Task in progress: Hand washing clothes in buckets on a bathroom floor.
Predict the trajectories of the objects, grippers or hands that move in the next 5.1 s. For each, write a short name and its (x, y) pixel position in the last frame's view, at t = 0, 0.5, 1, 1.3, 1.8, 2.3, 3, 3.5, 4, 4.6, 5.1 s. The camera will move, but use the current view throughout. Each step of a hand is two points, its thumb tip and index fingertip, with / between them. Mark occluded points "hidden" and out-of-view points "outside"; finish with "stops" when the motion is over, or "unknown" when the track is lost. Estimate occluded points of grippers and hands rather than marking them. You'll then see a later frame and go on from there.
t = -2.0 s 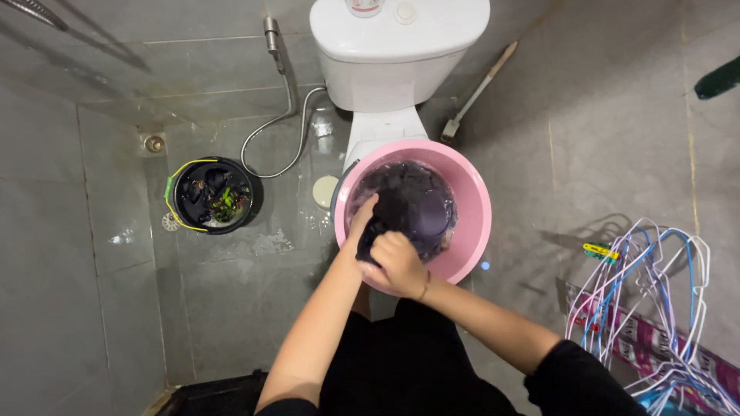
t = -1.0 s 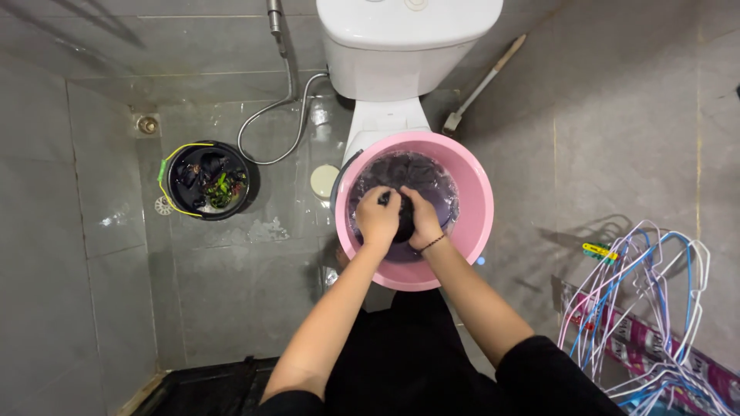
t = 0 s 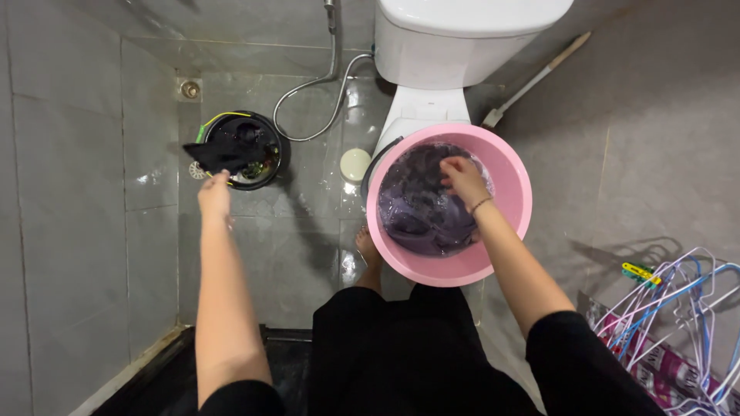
black garment: (224, 153) (232, 133) stops
grey garment: (425, 185) (435, 167) (441, 183) (451, 184) (450, 167) (430, 191) (406, 170) (432, 100) (416, 165) (431, 107) (415, 167)
left hand: (225, 169)/(225, 172) (352, 166)/(351, 160) (407, 157)/(424, 174) (413, 173)/(416, 169) (408, 169)/(408, 175) (399, 160)/(402, 174) (372, 179)/(376, 146) (374, 181)/(380, 146) stops
right hand: (444, 163)/(441, 162) (440, 186)/(455, 152) (406, 224)/(417, 218) (424, 174)/(434, 168) (423, 195)/(432, 176) (408, 205)/(416, 190) (403, 191)/(395, 179) (481, 190)/(467, 164) (414, 188)/(398, 167) (477, 197)/(450, 179) (411, 187)/(399, 173)

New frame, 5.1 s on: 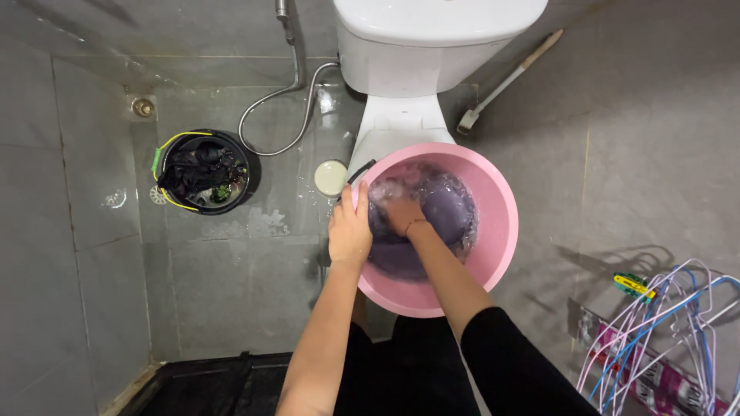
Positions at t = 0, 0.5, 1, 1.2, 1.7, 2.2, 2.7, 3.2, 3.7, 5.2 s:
grey garment: (393, 217) (406, 229) (389, 214) (387, 210) (392, 219) (389, 212) (389, 220) (399, 205) (394, 223) (388, 206)
left hand: (356, 219)/(360, 181) (362, 218)/(367, 185) (365, 214)/(365, 190) (364, 215)/(365, 190) (364, 213)/(364, 193) (362, 215)/(365, 197) (363, 214)/(364, 197) (386, 215)/(379, 192) (376, 222)/(379, 202) (387, 227)/(380, 226)
right hand: (391, 215)/(378, 201) (434, 243)/(419, 220) (385, 217)/(377, 192) (397, 222)/(392, 198) (393, 216)/(391, 177) (393, 215)/(399, 196) (392, 220)/(387, 197) (410, 218)/(410, 201) (406, 231)/(407, 211) (401, 207)/(401, 190)

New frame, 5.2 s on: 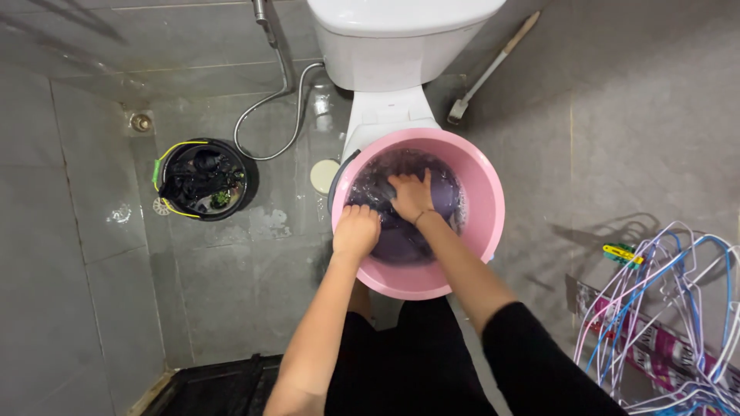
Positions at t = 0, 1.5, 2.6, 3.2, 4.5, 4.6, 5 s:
grey garment: (379, 199) (376, 224) (376, 203) (401, 202) (414, 192) (422, 201) (424, 226)
left hand: (380, 218)/(373, 218) (366, 189)/(391, 201) (368, 192)/(371, 198) (387, 193)/(387, 196) (425, 223)/(419, 213) (428, 235)/(424, 228) (426, 252)/(420, 247)
right hand: (393, 198)/(391, 182) (366, 268)/(369, 254) (376, 192)/(380, 186) (421, 166)/(416, 170) (416, 167)/(391, 175) (410, 178)/(391, 184) (388, 217)/(386, 218)

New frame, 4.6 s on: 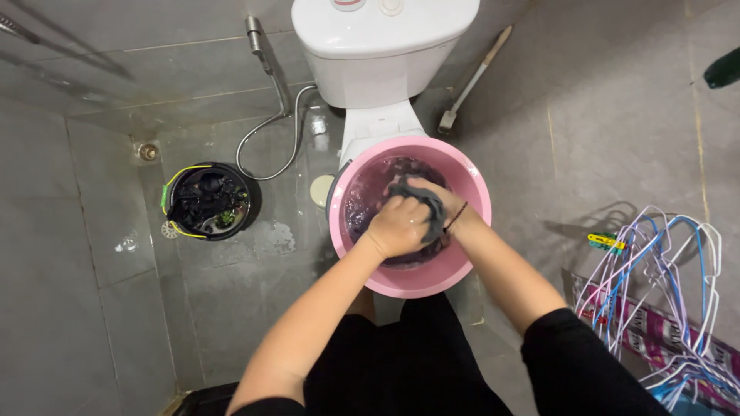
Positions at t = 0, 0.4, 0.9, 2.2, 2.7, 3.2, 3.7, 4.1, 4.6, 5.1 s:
grey garment: (424, 208) (428, 232) (418, 241) (219, 196) (219, 196) (219, 196) (219, 196) (219, 196) (234, 180) (255, 179)
left hand: (429, 235)/(425, 228) (430, 253)/(423, 249) (403, 268)/(393, 257) (384, 225)/(383, 213) (348, 223)/(341, 215) (261, 249)/(254, 246) (202, 240)/(198, 235) (207, 221)/(191, 210) (244, 197)/(232, 181) (265, 198)/(262, 193)
right hand: (409, 181)/(391, 189) (390, 221)/(389, 222) (364, 215)/(363, 214) (415, 199)/(416, 194) (364, 195)/(359, 189) (248, 220)/(247, 213) (201, 217)/(204, 209) (221, 203)/(204, 187) (256, 193)/(232, 182) (260, 191)/(251, 185)

